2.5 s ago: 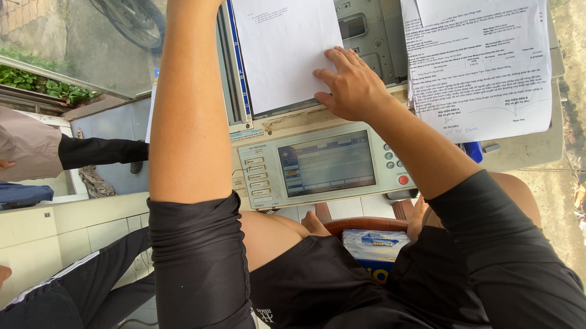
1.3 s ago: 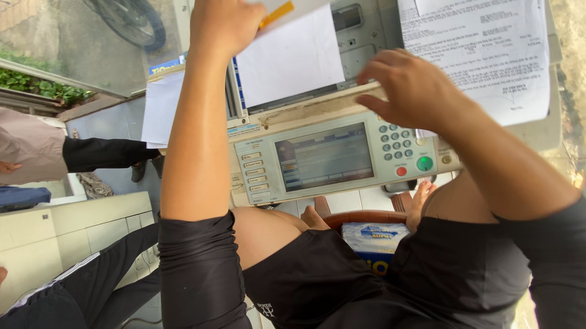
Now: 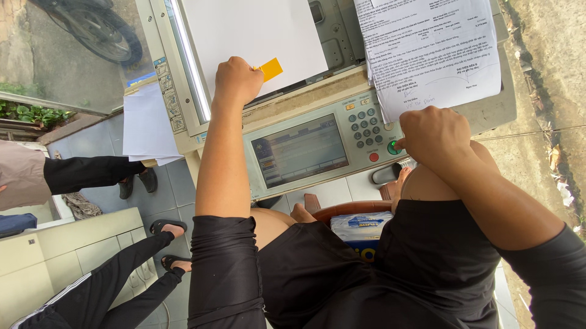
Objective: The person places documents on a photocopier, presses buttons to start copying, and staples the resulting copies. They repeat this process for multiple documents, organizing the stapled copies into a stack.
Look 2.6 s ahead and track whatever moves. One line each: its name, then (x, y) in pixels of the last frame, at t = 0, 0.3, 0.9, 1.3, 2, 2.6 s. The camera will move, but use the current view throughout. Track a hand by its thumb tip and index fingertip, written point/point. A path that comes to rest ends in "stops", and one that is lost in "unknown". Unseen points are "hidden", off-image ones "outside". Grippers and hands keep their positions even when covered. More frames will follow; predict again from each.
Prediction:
white cover sheet with yellow tape tabs: (256, 41) (256, 39) (256, 39) (257, 36) outside outside
left hand: (256, 72)/(251, 77) (255, 72)/(251, 78) (256, 73)/(250, 81) (255, 73)/(251, 79) (236, 35)/(230, 39) (213, 10)/(209, 11)
right hand: (394, 147)/(413, 137) (378, 153)/(398, 144) (373, 146)/(393, 143) (373, 145)/(394, 142) (354, 61)/(357, 61) outside/(288, 38)

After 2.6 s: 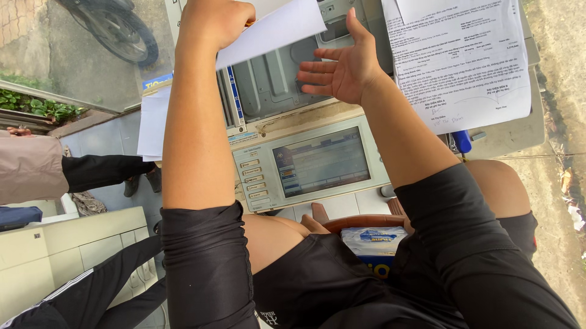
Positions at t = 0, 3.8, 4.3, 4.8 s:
white cover sheet with yellow tape tabs: (266, 7) hidden (283, 45) (281, 37)
printed sheet with blue handwriting: (275, 35) (271, 57) hidden hidden
left hand: (248, 21)/(243, 22) (256, 9)/(245, 18) (284, 79)/(279, 85) (286, 80)/(280, 83)
right hand: (349, 15)/(318, 52) (297, 90)/(290, 61) (421, 166)/(441, 161) (422, 169)/(440, 166)

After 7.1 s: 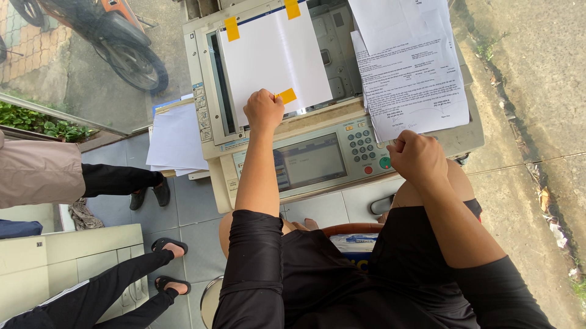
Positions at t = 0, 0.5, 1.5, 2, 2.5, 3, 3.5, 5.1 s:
white cover sheet with yellow tape tabs: (275, 64) (275, 63) (254, 37) (257, 37) (267, 37) (272, 43) (273, 45) (262, 17)
printed sheet with blue handwriting: hidden hidden (272, 74) (342, 52) (366, 46) (393, 38) stops
printed contract page with signatures: (412, 82) (412, 82) (412, 82) (412, 82) (412, 82) (412, 82) (414, 102) (303, 80)
left hand: (279, 95)/(274, 100) (278, 97)/(274, 100) (244, 59)/(242, 72) (241, 59)/(240, 72) (254, 73)/(254, 82) (262, 79)/(260, 86) (262, 82)/(262, 89) (237, 24)/(232, 35)
right hand: (389, 149)/(400, 153) (380, 143)/(394, 142) (291, 85)/(300, 90) (391, 24)/(397, 19) unknown

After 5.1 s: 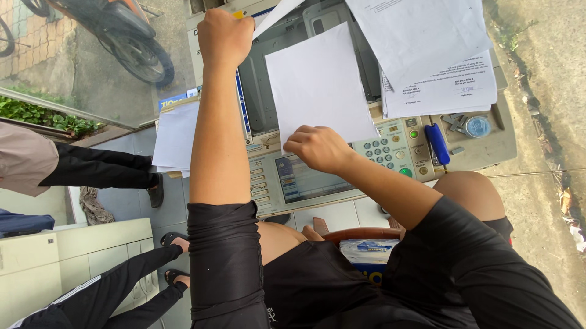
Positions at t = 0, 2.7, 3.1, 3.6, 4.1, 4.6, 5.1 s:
white cover sheet with yellow tape tabs: (273, 16) hidden (285, 69) (285, 73) (286, 69) stops
printed contract page with signatures: (319, 87) (279, 70) (305, 114) hidden hidden hidden hidden
right hand: (295, 149)/(288, 147) (301, 102)/(296, 79) (403, 174)/(414, 161) (404, 179)/(419, 169) (402, 168)/(419, 166) (399, 157)/(418, 159) (400, 154)/(419, 156)

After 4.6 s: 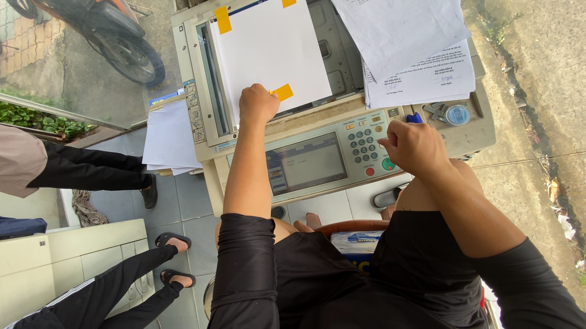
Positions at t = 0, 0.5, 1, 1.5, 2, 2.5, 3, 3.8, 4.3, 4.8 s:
white cover sheet with yellow tape tabs: (270, 59) (271, 57) (271, 57) (260, 28) (260, 26) (254, 31) (262, 49) stops
printed contract page with signatures: hidden hidden hidden hidden (262, 72) (333, 51) (389, 41) (389, 37) (385, 40) (399, 21)
left hand: (275, 94)/(264, 97) (275, 93)/(264, 96) (274, 93)/(269, 98) (248, 58)/(244, 68) (247, 57)/(242, 67) (248, 67)/(241, 74) (365, 54)/(347, 48) (378, 66)/(358, 45) (380, 67)/(360, 51) (374, 46)/(348, 20)
right hand: (380, 144)/(397, 145) (380, 140)/(397, 142) (379, 137)/(394, 136) (337, 65)/(334, 72) (305, 42)/(295, 71) (378, 63)/(383, 58) (440, 31)/(457, 20) outside outside outside

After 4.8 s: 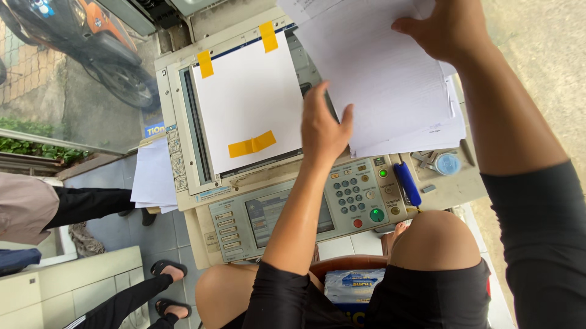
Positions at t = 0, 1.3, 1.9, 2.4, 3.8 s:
bundle of printed documents: (371, 59) (270, 243) (322, 203) (324, 170) (363, 123)
left hand: (352, 104)/(324, 79) (309, 244)/(304, 228) (312, 210)/(302, 183) (277, 168)/(269, 135) (300, 136)/(292, 116)
right hand: (396, 27)/outside (313, 298)/(306, 208) (343, 184)/(342, 170) (384, 134)/(383, 118) (417, 107)/(426, 90)

